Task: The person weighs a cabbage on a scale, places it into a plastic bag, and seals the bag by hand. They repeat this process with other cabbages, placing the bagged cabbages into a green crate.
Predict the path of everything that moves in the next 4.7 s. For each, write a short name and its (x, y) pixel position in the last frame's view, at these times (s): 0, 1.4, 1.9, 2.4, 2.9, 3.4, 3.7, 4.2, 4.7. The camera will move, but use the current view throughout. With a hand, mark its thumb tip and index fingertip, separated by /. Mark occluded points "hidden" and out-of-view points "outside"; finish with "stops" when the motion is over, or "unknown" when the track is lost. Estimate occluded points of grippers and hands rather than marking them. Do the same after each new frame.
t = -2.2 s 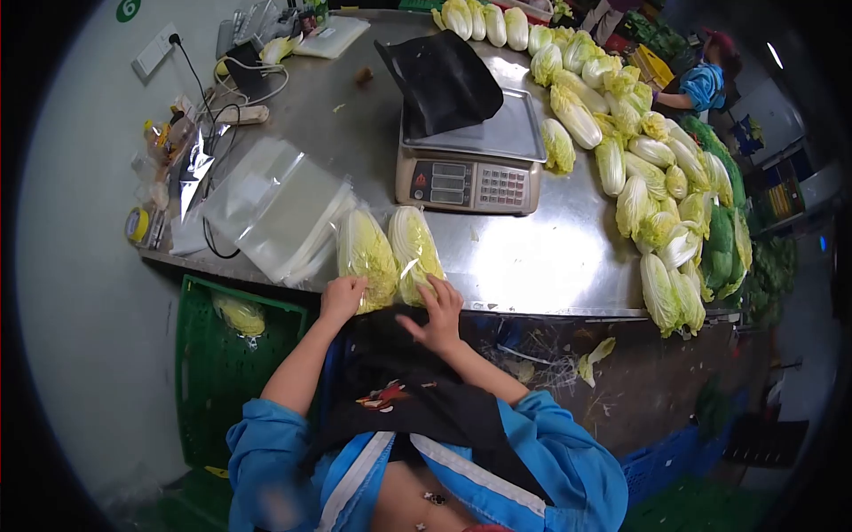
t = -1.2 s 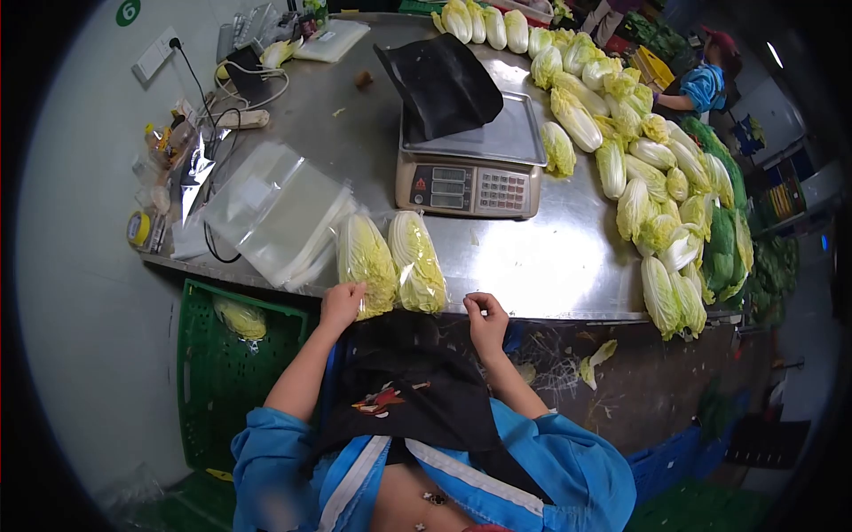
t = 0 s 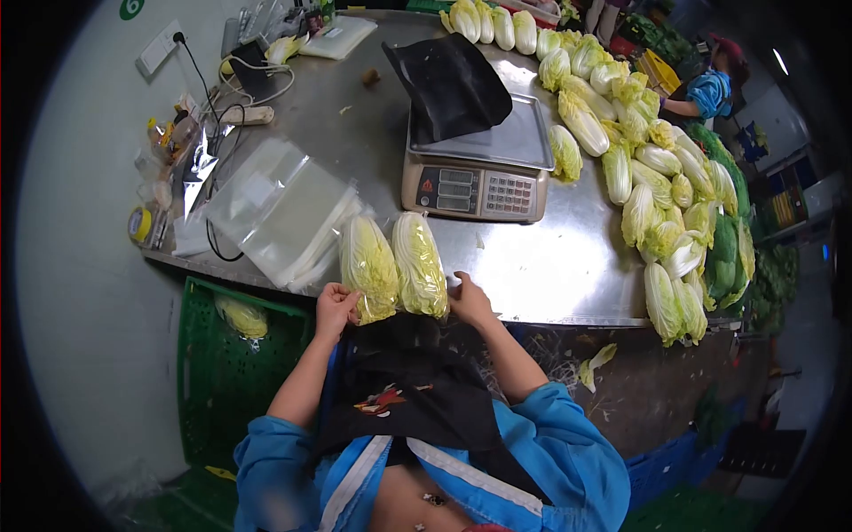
bagged pair of small cabbages: (394, 266) (231, 350) hidden hidden hidden (240, 352) stops
black flexible plastic sheet: (450, 88) (450, 88) (450, 88) (450, 88) (513, 122) (493, 136) (501, 82) (497, 81) (486, 188)
large green napa cabbage: (662, 302) (662, 302) (662, 302) (670, 291) (649, 246) (534, 89) (505, 110) (503, 119) (498, 190)
left hand: (356, 292)/(349, 290) (230, 361)/(220, 373) (227, 295)/(214, 293) (416, 80)/(435, 53) (480, 125)/(491, 126) (486, 146)/(498, 145) (486, 142)/(491, 136) (419, 191)/(415, 185) (501, 205)/(489, 206)
right hand: (453, 295)/(457, 281) (327, 317)/(327, 296) (414, 301)/(418, 286) (653, 298)/(678, 281) (661, 256)/(666, 235) (547, 97)/(535, 73) (522, 132)/(520, 107) (565, 59)/(563, 58) (509, 218)/(504, 157)

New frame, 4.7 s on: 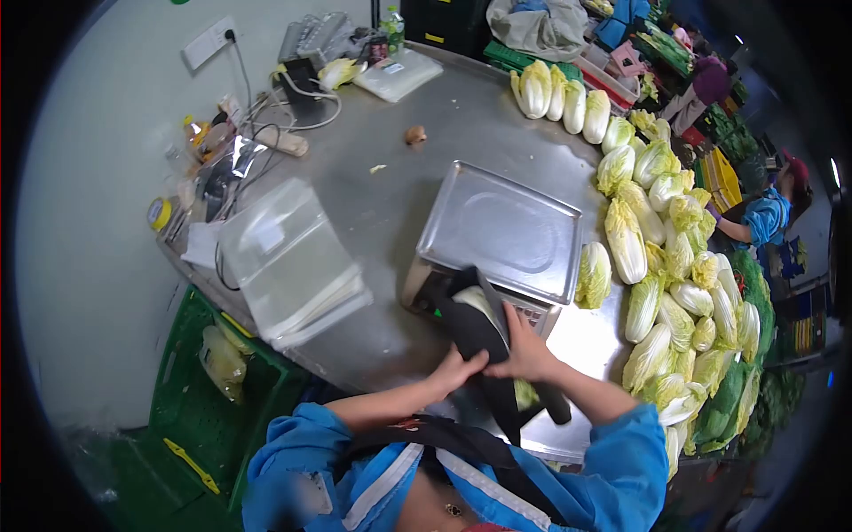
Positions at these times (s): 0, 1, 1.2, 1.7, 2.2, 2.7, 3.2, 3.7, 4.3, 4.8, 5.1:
black flexible plastic sheet: (477, 335) (370, 384) (367, 374) (392, 360) (457, 289) (479, 236) stops
large green napa cabbage: (493, 332) (372, 379) (375, 375) (372, 346) (375, 366) (378, 382) (369, 382) (370, 384) (244, 402) (204, 395) (210, 394)
clear plastic bag with label: hidden (347, 324) (365, 316) (380, 345) (358, 344) (374, 394) (366, 399) (370, 384) (244, 402) (203, 393) (210, 394)
left hand: (487, 354)/(480, 342) (345, 368)/(337, 343) (346, 352)/(351, 343) (320, 347)/(323, 365) (316, 316)/(333, 335) (337, 444)/(346, 449) (304, 434)/(316, 432) (325, 390)/(326, 403) (234, 419)/(246, 404) (213, 383)/(201, 379) (222, 387)/(211, 381)
right hand: (488, 374)/(511, 302) (393, 371)/(446, 368) (398, 353)/(401, 357) (442, 356)/(451, 351) (547, 457)/(528, 460) (355, 449)/(353, 441) (450, 513)/(451, 501) (406, 410)/(410, 415) (258, 413)/(258, 370) (263, 403)/(263, 389) (340, 410)/(344, 400)

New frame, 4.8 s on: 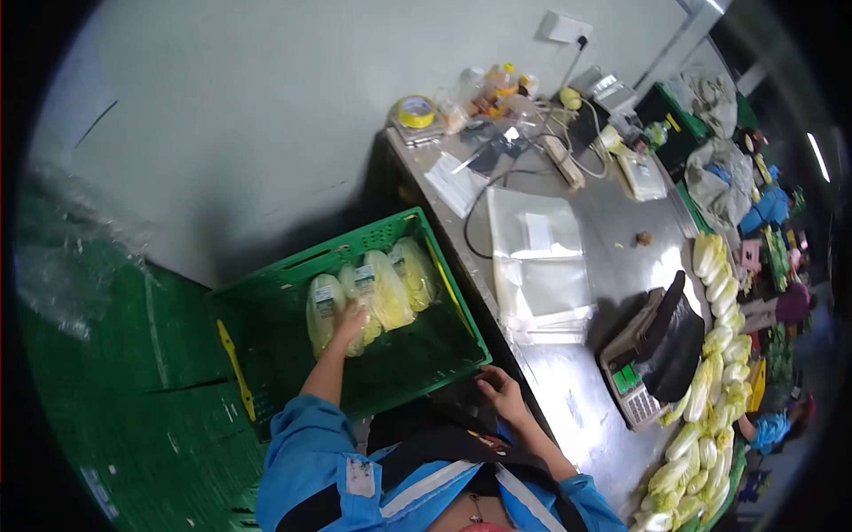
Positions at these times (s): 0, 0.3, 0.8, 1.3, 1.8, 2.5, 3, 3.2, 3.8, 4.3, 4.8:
black flexible plastic sheet: (672, 340) (672, 340) (672, 340) (675, 361) (702, 353) (648, 390) (586, 444) (587, 426) (543, 399) (609, 379) (718, 382)
pale yellow napa cabbage: (683, 443) (683, 443) (683, 443) (713, 473) (703, 379) (680, 390) (619, 445) (605, 443) (569, 398) (654, 368) (635, 381)
clear plastic bag with label: hidden hidden hidden hidden hidden hidden (568, 272) (591, 323) (602, 354) (654, 374) (651, 376)
left hand: (355, 311)/(336, 297) (356, 321)/(345, 306) (666, 342)/(688, 333) (675, 363)/(681, 368) (681, 397)/(685, 398) (668, 385)/(660, 383) (576, 303)/(575, 301) (586, 357)/(587, 354) (574, 367)/(563, 367) (629, 352)/(619, 363) (653, 359)/(649, 363)
right hand: (480, 384)/(482, 370) (544, 419)/(546, 411) (669, 468)/(685, 476) (680, 486)/(680, 488) (697, 394)/(693, 398) (673, 400)/(687, 366) (598, 459)/(623, 446) (578, 461)/(609, 451) (597, 389)/(583, 394) (664, 401)/(673, 390) (752, 439)/(764, 432)

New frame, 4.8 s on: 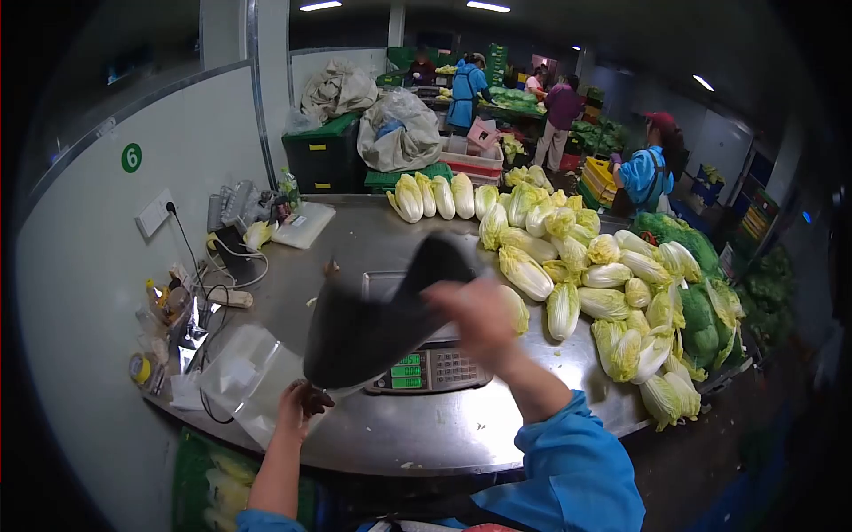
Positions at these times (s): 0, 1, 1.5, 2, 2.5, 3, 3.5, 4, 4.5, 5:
black flexible plastic sheet: (379, 323) (420, 290) stops
pale yellow napa cabbage: (338, 403) (351, 440) (356, 438) (354, 440) (352, 440) (352, 438) (349, 440) (354, 436) (354, 434) (358, 442)
clear plastic bag with label: (333, 390) (360, 450) (363, 452) (361, 451) (360, 452) (355, 451) (355, 451) (355, 454) (354, 439) (358, 442)
left hand: (307, 383)/(314, 387) (352, 506)/(359, 507) (343, 498)/(349, 498) (359, 507)/(366, 507) (353, 508)/(361, 508) (336, 495)/(343, 495) (347, 504)/(355, 504) (326, 505)/(328, 500) (337, 482)/(342, 480) (333, 432)/(320, 430)
right hand: (454, 320)/(434, 305) (361, 512)/(361, 505) outside (364, 515)/(365, 510) (384, 516)/(381, 509) outside (353, 513)/(351, 508) outside/(524, 525) (406, 469)/(399, 466) (378, 425)/(384, 425)

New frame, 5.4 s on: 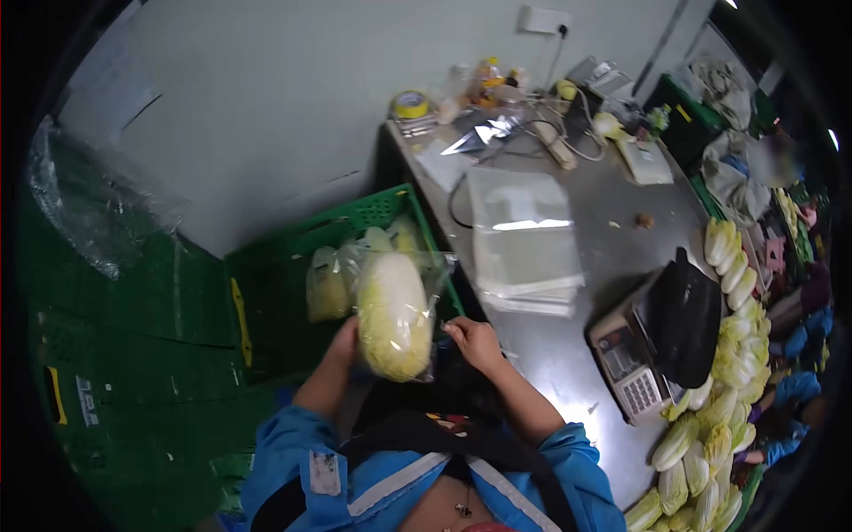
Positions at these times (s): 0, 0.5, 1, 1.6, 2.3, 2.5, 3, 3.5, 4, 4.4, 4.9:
black flexible plastic sheet: (684, 319) (684, 319) (684, 319) (684, 319) (691, 334) (699, 345) (719, 329) (660, 318) (584, 436) (576, 403) (549, 360)
pale yellow napa cabbage: (394, 317) (291, 282) (317, 292) stops
clear plastic bag with label: (398, 313) (292, 280) (317, 292) stops
white and yellow-green napa cabbage: hidden hidden (727, 367) (727, 367) (738, 370) (759, 364) (708, 355) (679, 353) (640, 369) (600, 382) (536, 398)
clear plastic bag with label: hidden hidden hidden hidden hidden hidden hidden hidden (540, 236) (568, 278) (594, 312)
left hand: (364, 317)/(380, 315) (321, 288)/(301, 274) (345, 247)/(337, 234) (673, 334)/(702, 324) (668, 343)/(676, 347) (673, 358)/(678, 364) (660, 382)/(665, 383) (661, 366)/(654, 363) (552, 277)/(548, 275) (566, 318)/(567, 316) (639, 456)/(632, 486)
right hand: (448, 333)/(453, 324) (455, 366)/(460, 339) outside (703, 443)/(716, 454) (739, 375)/(739, 382) (741, 386)/(764, 377) (716, 384)/(722, 379) (702, 330)/(704, 323) (585, 460)/(607, 439) (560, 434)/(597, 424) (563, 362)/(602, 372)

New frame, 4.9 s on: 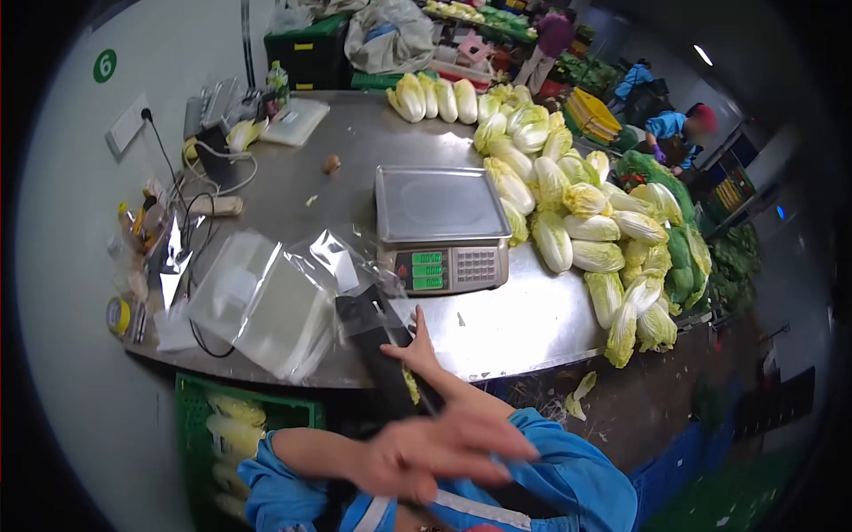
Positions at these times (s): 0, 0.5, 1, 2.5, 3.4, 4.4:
black flexible plastic sheet: (383, 348) (390, 357) (389, 360) (438, 205) stops
white and yellow-green napa cabbage: (410, 383) (394, 354) (394, 361) (384, 328) (386, 353) (390, 355)
clear plastic bag with label: (357, 290) (359, 294) (358, 292) (394, 346) (389, 374) (392, 358)
left hand: (435, 474)/(486, 468) (327, 325)/(316, 321) (343, 320)/(362, 321) (386, 404)/(408, 410) (386, 431)/(395, 430) (376, 403)/(372, 410)
right hand: (386, 345)/(421, 308) (611, 456)/(542, 483) (390, 302)/(379, 315) (483, 290)/(481, 281) (398, 444)/(395, 439) (440, 375)/(440, 377)

